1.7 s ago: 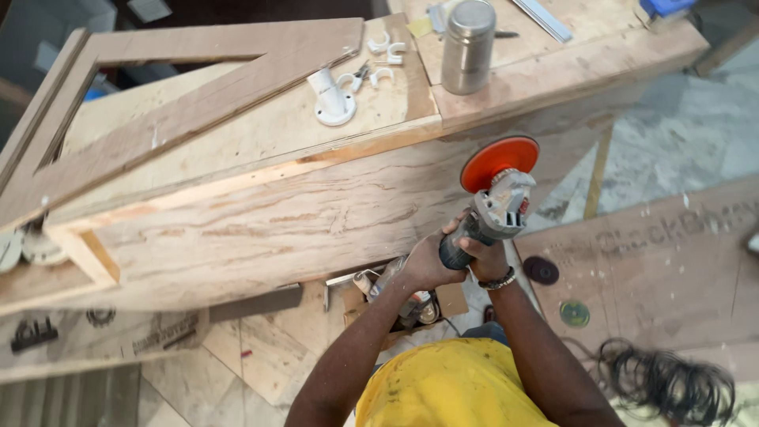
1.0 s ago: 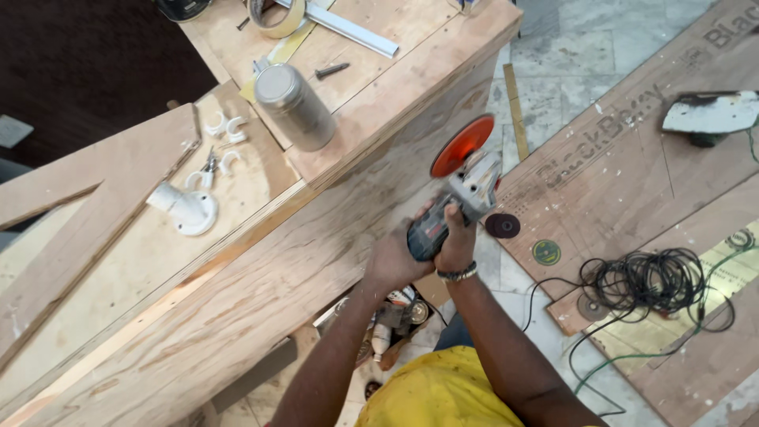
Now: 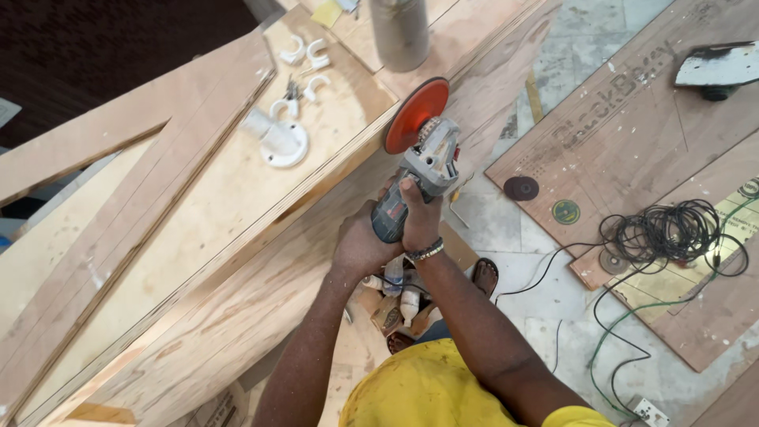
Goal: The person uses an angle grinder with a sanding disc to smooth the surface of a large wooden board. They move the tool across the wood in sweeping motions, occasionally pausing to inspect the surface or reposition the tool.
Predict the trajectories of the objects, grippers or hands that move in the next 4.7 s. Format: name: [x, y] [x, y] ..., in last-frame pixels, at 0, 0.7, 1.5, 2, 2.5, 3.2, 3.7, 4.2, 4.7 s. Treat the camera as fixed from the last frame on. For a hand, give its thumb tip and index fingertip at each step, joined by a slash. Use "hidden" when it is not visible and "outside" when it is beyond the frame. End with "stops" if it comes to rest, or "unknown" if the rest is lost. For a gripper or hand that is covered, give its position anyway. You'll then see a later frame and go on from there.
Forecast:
angle grinder with orange sanding disc: [421, 166] [354, 248] [370, 230] [417, 173] [469, 129] [509, 93] [524, 221] [601, 227] [755, 188]
left hand: [410, 243]/[383, 216] [355, 319]/[330, 287] [368, 297]/[343, 264] [411, 244]/[384, 218] [462, 197]/[434, 176] [495, 161]/[469, 142] [515, 279]/[492, 258] [594, 278]/[566, 262] [730, 212]/[693, 211]
right hand: [404, 184]/[403, 174] [337, 278]/[346, 254] [346, 251]/[357, 230] [398, 186]/[399, 180] [458, 140]/[451, 139] [497, 100]/[489, 102] [507, 225]/[504, 226] [594, 234]/[581, 234] outside/[737, 180]

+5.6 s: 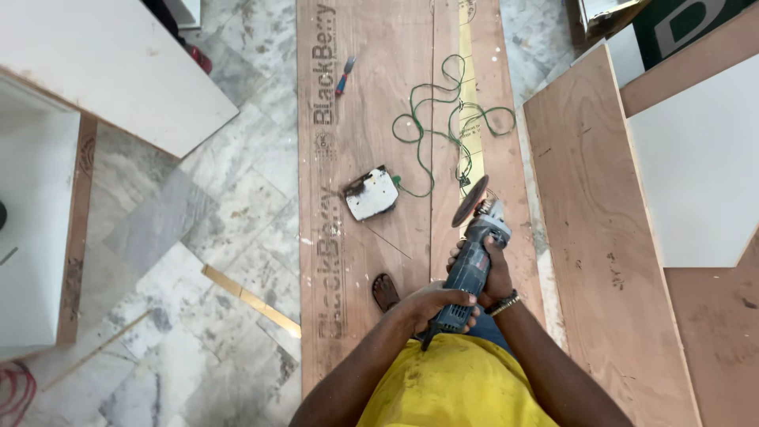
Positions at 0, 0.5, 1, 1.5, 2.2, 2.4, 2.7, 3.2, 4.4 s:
angle grinder with orange sanding disc: [476, 251] [478, 161] [455, 76] [418, 34] outside outside outside outside outside
left hand: [472, 299]/[474, 300] [484, 194]/[487, 205] [472, 82]/[482, 93] [424, 13]/[435, 21] outside outside outside outside outside
right hand: [490, 238]/[460, 241] [482, 156]/[463, 167] [457, 69]/[445, 94] [375, 18]/[387, 33] outside outside outside outside outside

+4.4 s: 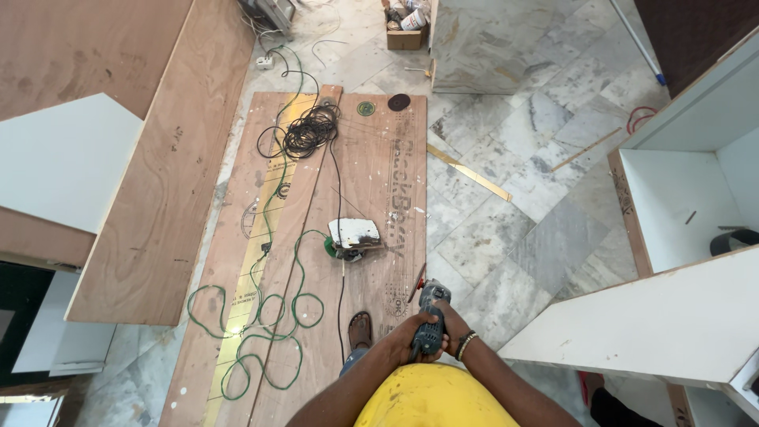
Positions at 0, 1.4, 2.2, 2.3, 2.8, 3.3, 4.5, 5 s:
angle grinder with orange sanding disc: [431, 311] [387, 297] [350, 263] [339, 267] [315, 244] [323, 230] [392, 92] outside
left hand: [435, 318]/[444, 335] [389, 300]/[401, 313] [357, 256]/[366, 273] [346, 259]/[355, 275] [319, 236]/[330, 250] [331, 227]/[339, 242] [386, 109]/[391, 120] [321, 10]/[333, 22]
right hand: [435, 300]/[428, 315] [393, 286]/[388, 302] [348, 164]/[350, 161] [349, 165]/[349, 157] [582, 161]/[581, 148] [504, 180]/[513, 165] [405, 84]/[384, 95] outside

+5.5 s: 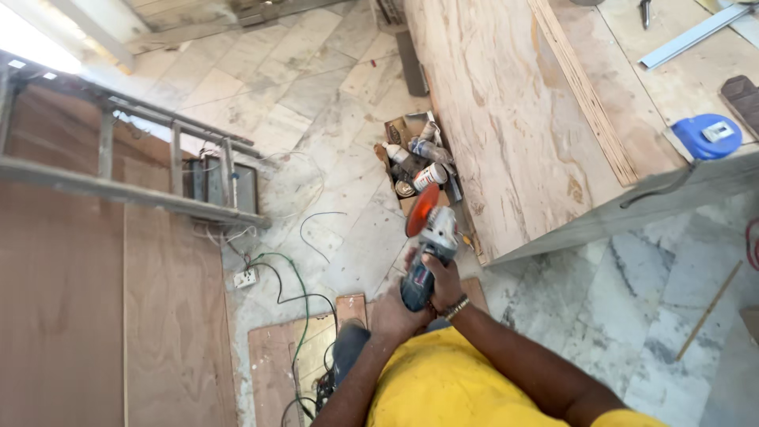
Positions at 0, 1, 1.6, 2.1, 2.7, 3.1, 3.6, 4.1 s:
angle grinder with orange sanding disc: [432, 249] [336, 87] [322, 110] [312, 162] [323, 156] [330, 179] [336, 214] [304, 304]
left hand: [430, 312]/[407, 288] [306, 126]/[307, 104] [279, 130]/[292, 112] [268, 153]/[296, 150] [277, 146]/[306, 144] [287, 151]/[305, 153] [304, 200]/[318, 207] [288, 287]/[300, 291]
right hand: [424, 259]/[418, 250] [322, 87]/[332, 86] [303, 101]/[321, 110] [296, 139]/[315, 169] [306, 133]/[324, 156] [324, 162]/[333, 178] [332, 202]/[332, 218] [234, 315]/[233, 315]

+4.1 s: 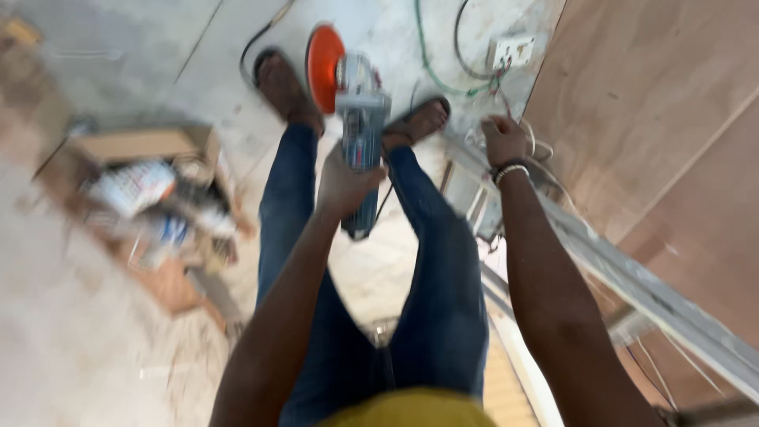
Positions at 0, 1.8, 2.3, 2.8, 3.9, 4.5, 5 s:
angle grinder with orange sanding disc: [359, 125] [324, 99] [319, 91] [327, 80] [432, 102] [533, 235] [490, 257]
left hand: [383, 172]/[363, 151] [348, 140]/[326, 131] [345, 132]/[323, 124] [349, 120]/[325, 109] [425, 147]/[410, 102] unknown
right hand: [486, 117]/[487, 116] outside unknown

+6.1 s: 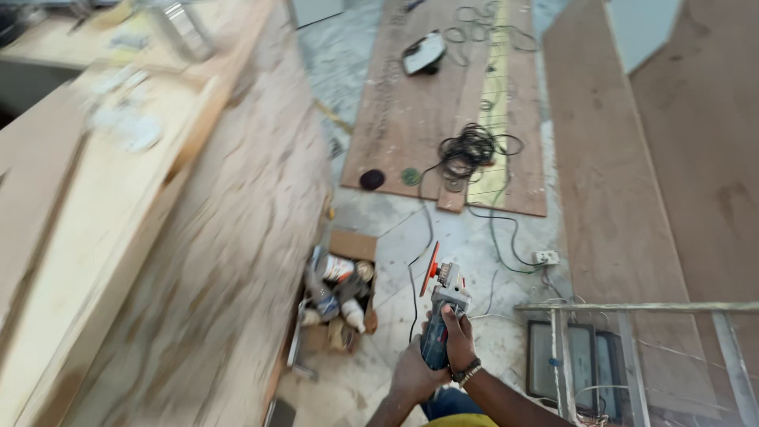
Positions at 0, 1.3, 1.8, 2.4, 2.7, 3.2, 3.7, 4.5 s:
angle grinder with orange sanding disc: [444, 306] [204, 320] [116, 312] [112, 407] [141, 383] [180, 302] [171, 289] [182, 237]
left hand: [451, 372]/[430, 348] [222, 390]/[194, 364] [140, 379]/[110, 369] outside outside/[132, 424] [214, 340]/[179, 326] [211, 311]/[184, 307] [221, 263]/[194, 263]
right hand: [446, 309]/[437, 309] [192, 335]/[194, 325] [98, 331]/[109, 319] outside/[101, 410] [106, 419]/[132, 383] [140, 342]/[162, 300] [148, 328]/[158, 295] [161, 265]/[172, 241]

